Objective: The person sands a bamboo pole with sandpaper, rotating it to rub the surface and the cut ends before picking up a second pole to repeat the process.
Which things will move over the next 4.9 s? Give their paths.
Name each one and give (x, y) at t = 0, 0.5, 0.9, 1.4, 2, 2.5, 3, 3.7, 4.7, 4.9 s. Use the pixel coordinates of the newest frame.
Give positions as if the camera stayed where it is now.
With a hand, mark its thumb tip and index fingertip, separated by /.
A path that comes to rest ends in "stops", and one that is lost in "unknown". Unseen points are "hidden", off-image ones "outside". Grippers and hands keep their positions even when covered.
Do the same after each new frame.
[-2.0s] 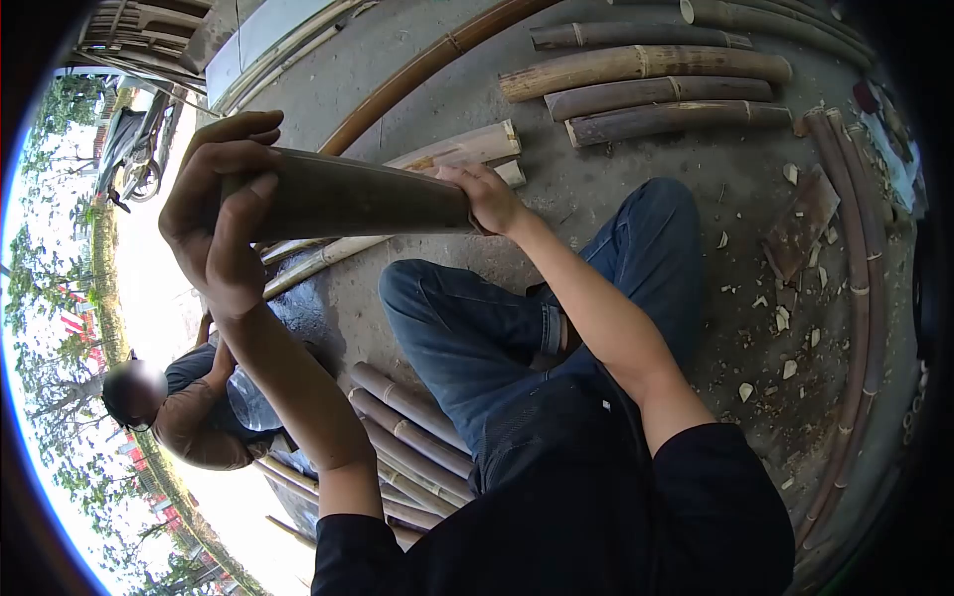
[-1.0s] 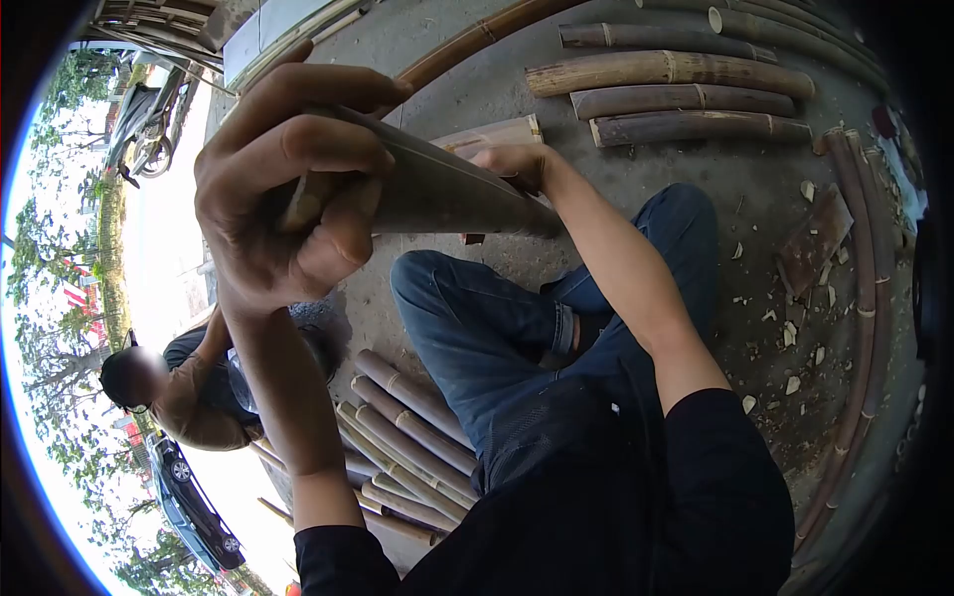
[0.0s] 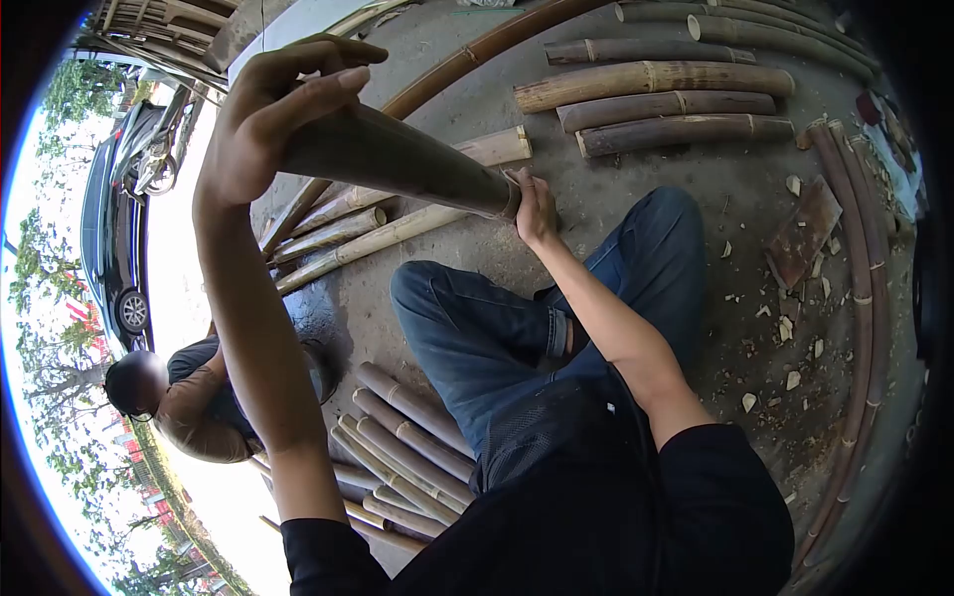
dark bamboo pole section: (402, 159) (396, 166) (402, 169) (397, 160) (398, 170) (386, 184) (392, 200) (387, 204) (402, 210) (399, 203)
piece of sandpaper: (514, 197) (489, 177) (473, 174) (451, 166) (516, 173) (519, 196) (527, 201) (480, 212) (504, 217) (495, 214)
left hand: (347, 81)/(363, 80) (276, 96)/(290, 106) (277, 106)/(284, 121) (291, 67)/(287, 105) (298, 103)/(330, 74) (266, 135)/(300, 74) (243, 141)/(235, 102) (231, 139)/(230, 131) (234, 125)/(277, 113) (266, 124)/(282, 151)
right hand: (521, 168)/(501, 172) (498, 174)/(493, 149) (483, 171)/(476, 136) (467, 169)/(445, 128) (523, 143)/(488, 172) (521, 185)/(515, 174) (531, 185)/(525, 178) (487, 203)/(481, 179) (470, 240)/(506, 187) (465, 230)/(499, 183)

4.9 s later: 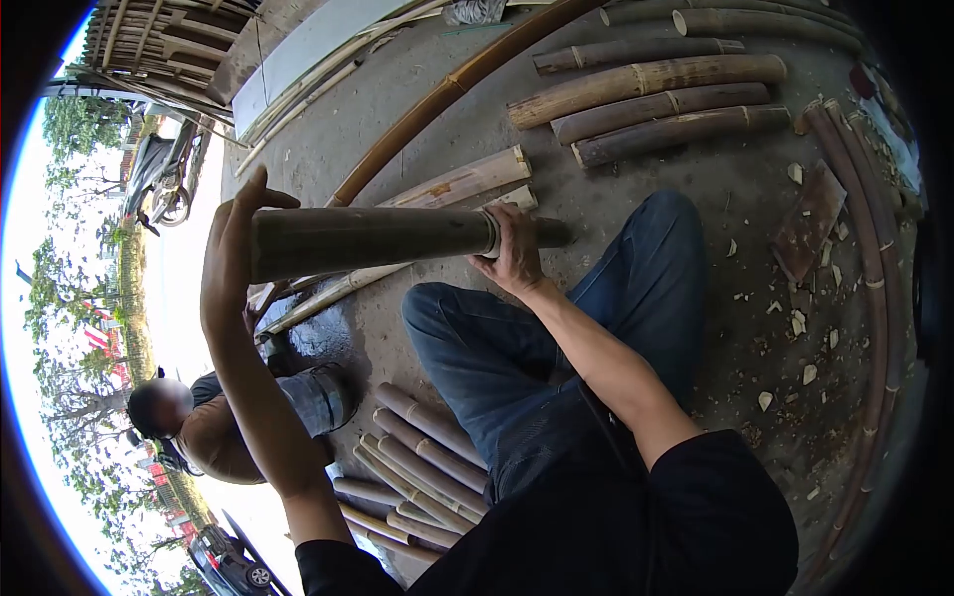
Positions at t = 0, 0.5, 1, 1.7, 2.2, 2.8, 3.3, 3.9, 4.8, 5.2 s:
dark bamboo pole section: (395, 234) (399, 223) (401, 224) (393, 243) (390, 244) (396, 250) (376, 243) (384, 253) (392, 227) (402, 220)
piece of sandpaper: (492, 235) (477, 243) (498, 238) (487, 247) (539, 224) (541, 224) (399, 250) (426, 256) (510, 230) (535, 236)
left hand: (261, 175)/(281, 195) (242, 182)/(272, 176) (247, 200)/(262, 178) (242, 239)/(259, 223) (242, 239)/(259, 224) (242, 252)/(256, 236) (244, 236)/(260, 225) (247, 255)/(269, 245) (238, 170)/(251, 178) (266, 173)/(264, 152)
right hand: (465, 253)/(493, 205) (484, 217)/(473, 198) (503, 220)/(493, 203) (492, 239)/(495, 213) (536, 209)/(536, 201) (543, 205)/(537, 204) (410, 250)/(414, 217) (428, 261)/(423, 225) (507, 238)/(510, 206) (519, 256)/(533, 209)

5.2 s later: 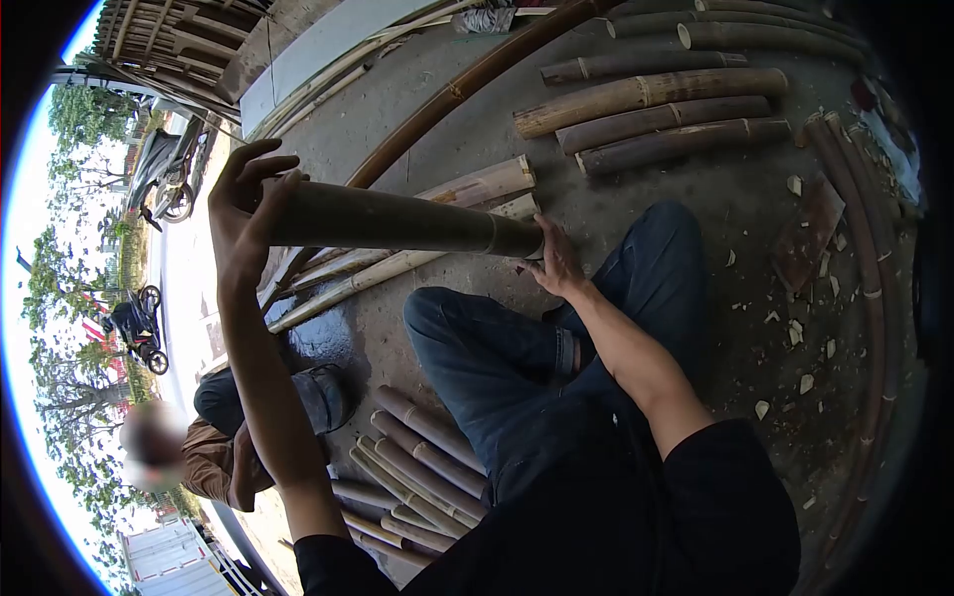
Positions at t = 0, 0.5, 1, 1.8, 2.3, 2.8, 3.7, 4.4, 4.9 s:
dark bamboo pole section: (410, 222) (408, 223) (412, 220) (404, 224) (403, 231) (399, 255) (406, 265) (385, 263) (388, 240)
piece of sandpaper: (538, 243) (545, 237) (504, 228) (484, 230) (469, 231) (500, 243) (506, 241) (495, 250) (494, 266)
left hand: (282, 168)/(279, 148) (284, 194)/(280, 148) (278, 183)/(284, 183) (290, 178)/(287, 159) (281, 222)/(272, 211) (265, 254)/(267, 252) (273, 297)/(281, 263) (265, 251)/(276, 235) (293, 211)/(300, 195)
right hand: (522, 262)/(537, 216) (538, 252)/(543, 208) (502, 210)/(486, 204) (440, 200)/(425, 213) (465, 233)/(460, 209) (499, 227)/(489, 224) (502, 230)/(495, 236) (495, 246)/(490, 233) (494, 239)/(482, 241)

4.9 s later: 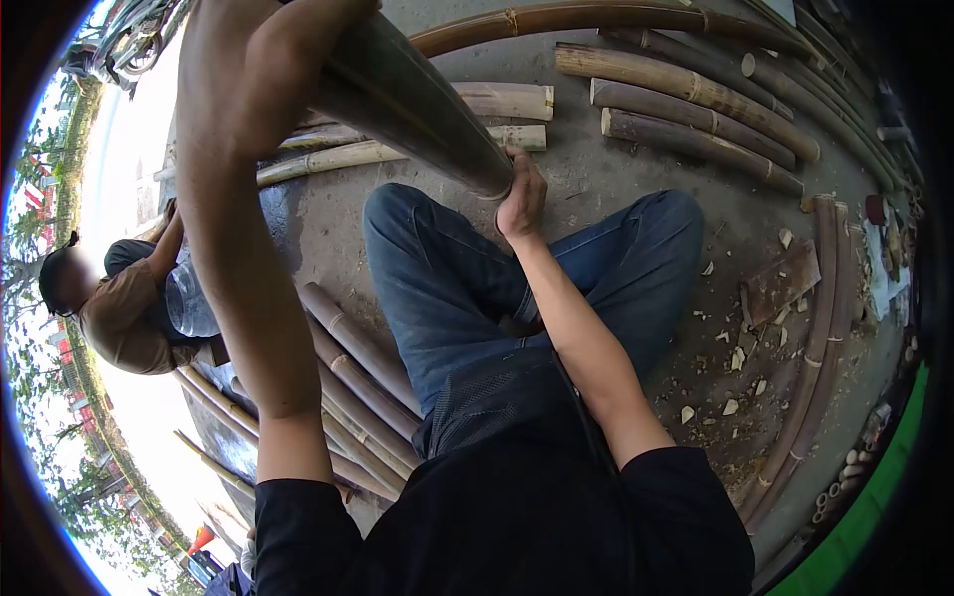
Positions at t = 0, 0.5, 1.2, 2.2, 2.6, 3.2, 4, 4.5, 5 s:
dark bamboo pole section: (417, 112) (377, 128) (363, 144) (409, 121) (421, 115) (367, 175) (386, 118) (435, 66) (469, 142)
piece of sandpaper: (505, 186) (495, 184) (494, 180) (456, 144) (466, 137) (510, 196) (481, 147) (481, 122) (416, 17)
left hand: (350, 1)/outside (243, 51)/(264, 42) (208, 77)/(218, 83) (281, 26)/(301, 3) outside (207, 152)/(224, 105) unknown
right hand: (520, 158)/(498, 154) (507, 166)/(482, 157) (504, 173)/(495, 160) (477, 139)/(447, 121) (484, 131)/(451, 115) (502, 188)/(496, 185) (494, 124)/(435, 112) (468, 126)/(496, 69) (408, 66)/(400, 55)

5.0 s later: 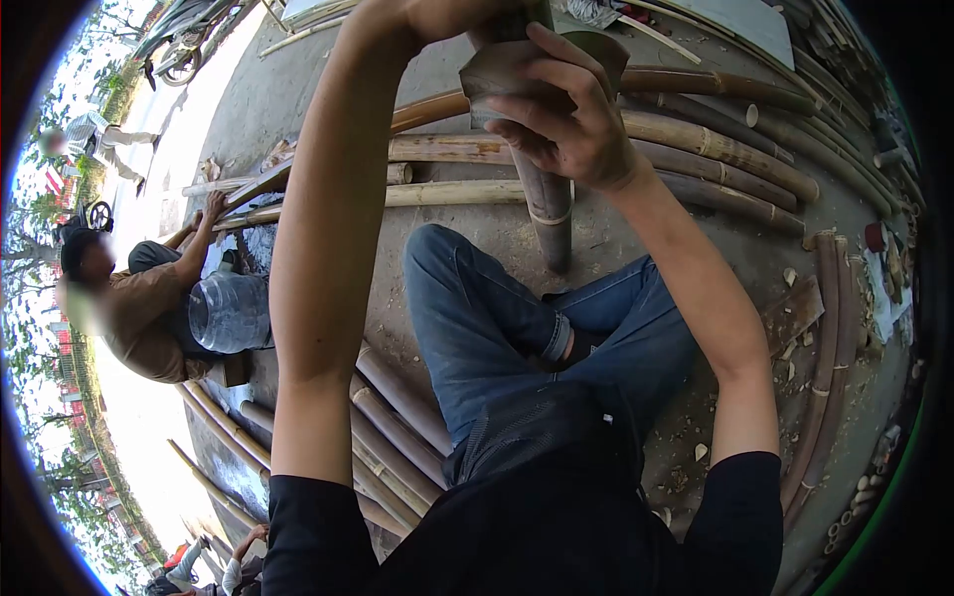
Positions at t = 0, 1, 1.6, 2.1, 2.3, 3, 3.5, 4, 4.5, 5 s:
dark bamboo pole section: (543, 179) (579, 188) (581, 180) (536, 111) (535, 129) (482, 149) (462, 153) (454, 168) (467, 145) (376, 60)
piece of sandpaper: (514, 74) (522, 94) (512, 115) (539, 146) (553, 188) (566, 248) (561, 247) (566, 253) (523, 202) (531, 193)
left hand: outside outside outside outside outside (463, 17)/(419, 27) (391, 42)/(369, 48) (362, 64)/(344, 72) (408, 22)/(381, 37) outside
right hand: (503, 113)/(502, 102) (536, 58)/outside (504, 54)/(549, 2) (507, 155)/(529, 110) (521, 189)/(545, 150) (544, 255)/(558, 224) (538, 257)/(554, 222) (552, 267)/(573, 235) (496, 224)/(527, 168) (362, 71)/(383, 14)

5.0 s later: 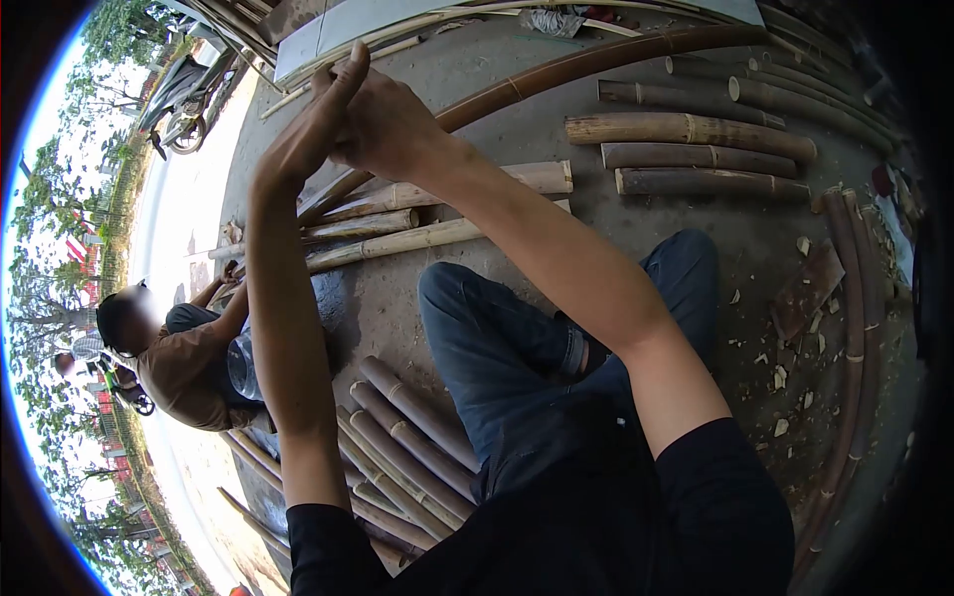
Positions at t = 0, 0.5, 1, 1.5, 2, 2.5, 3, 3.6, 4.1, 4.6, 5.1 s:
dark bamboo pole section: (340, 137) (498, 191) (476, 146) (446, 166) (449, 187) (430, 171) (470, 177) (460, 130) (438, 181) (443, 263) (453, 262)
piece of sandpaper: (516, 221) (519, 210) (524, 198) (526, 212) (581, 249) (487, 202) (465, 138) (476, 157) (534, 207) (583, 229) (663, 174)
left hand: (357, 46)/(340, 62) (444, 32)/(462, 23) outside (356, 50)/(358, 53) (327, 96)/(344, 91) (347, 87)/(364, 81) (447, 57)/(467, 31) (422, 44)/(428, 30) (329, 108)/(360, 95) (290, 282)/(306, 252) (311, 329)/(332, 296)
right hand: (333, 147)/(338, 92) (381, 180)/(382, 126) (494, 199)/(517, 156) (504, 218)/(521, 182) (569, 260)/(578, 226) (462, 213)/(476, 158) (415, 198)/(409, 101) (439, 160)/(472, 102) (518, 223)/(530, 187) (575, 244)/(578, 213) (624, 209)/(625, 146)

